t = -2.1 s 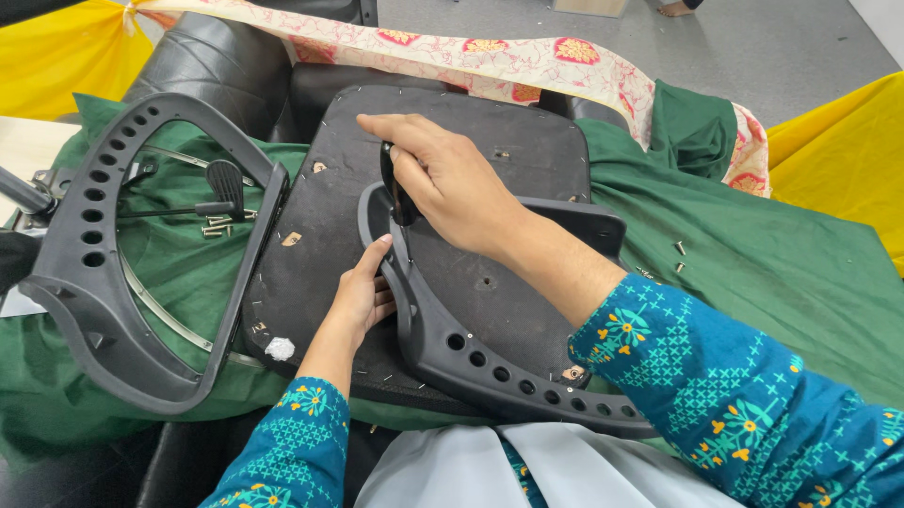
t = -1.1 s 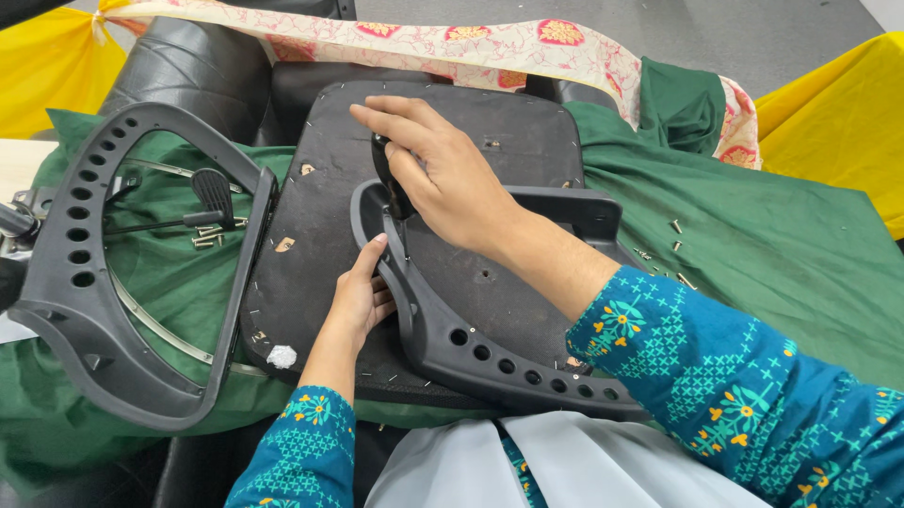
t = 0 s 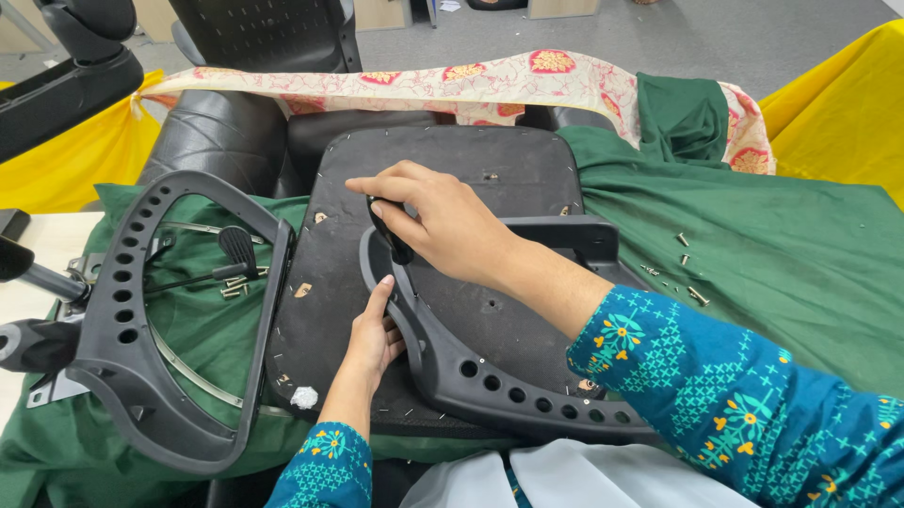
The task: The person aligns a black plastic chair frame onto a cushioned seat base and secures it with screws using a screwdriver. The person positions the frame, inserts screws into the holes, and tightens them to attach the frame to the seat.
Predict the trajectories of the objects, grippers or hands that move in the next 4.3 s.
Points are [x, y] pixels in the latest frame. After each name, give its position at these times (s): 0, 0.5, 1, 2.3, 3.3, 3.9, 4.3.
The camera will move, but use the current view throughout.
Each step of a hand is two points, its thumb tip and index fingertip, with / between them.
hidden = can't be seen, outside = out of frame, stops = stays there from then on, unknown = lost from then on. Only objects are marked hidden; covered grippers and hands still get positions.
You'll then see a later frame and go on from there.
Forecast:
black-handled screwdriver: [398, 247] [396, 248] [392, 250] [413, 247] [417, 244] [410, 248] [401, 253]
right hand: [378, 208]/[349, 182] [372, 212]/[348, 188] [357, 216]/[346, 195] [386, 212]/[402, 199] [397, 201]/[386, 191] [401, 199]/[376, 180] [378, 205]/[353, 183]

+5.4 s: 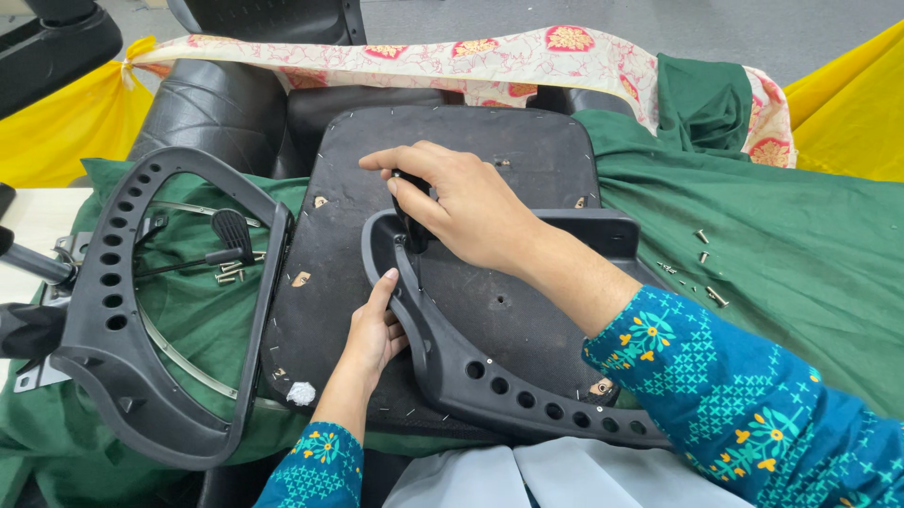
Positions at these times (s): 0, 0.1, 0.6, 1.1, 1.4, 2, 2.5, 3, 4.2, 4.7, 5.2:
black-handled screwdriver: [415, 236] [415, 237] [415, 236] [410, 238] [408, 238] [402, 238] [408, 235] [407, 235] [464, 244] [657, 203] [679, 247]
right hand: [394, 187]/[368, 162] [393, 187]/[368, 166] [391, 186]/[383, 175] [389, 192]/[368, 174] [394, 186]/[354, 154] [372, 195]/[355, 172] [378, 194]/[372, 164] [394, 181]/[366, 166] [463, 211]/[480, 218] [658, 226]/[656, 202] [660, 274]/[675, 277]

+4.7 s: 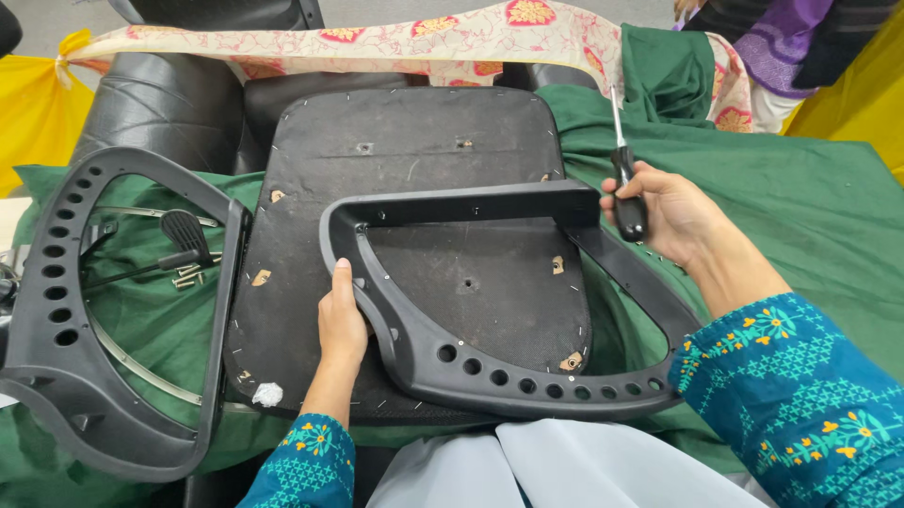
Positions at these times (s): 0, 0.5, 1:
black-handled screwdriver: [624, 172] [650, 216] [645, 215]
right hand: [626, 195]/[623, 172] [633, 243]/[648, 246] [633, 240]/[648, 244]

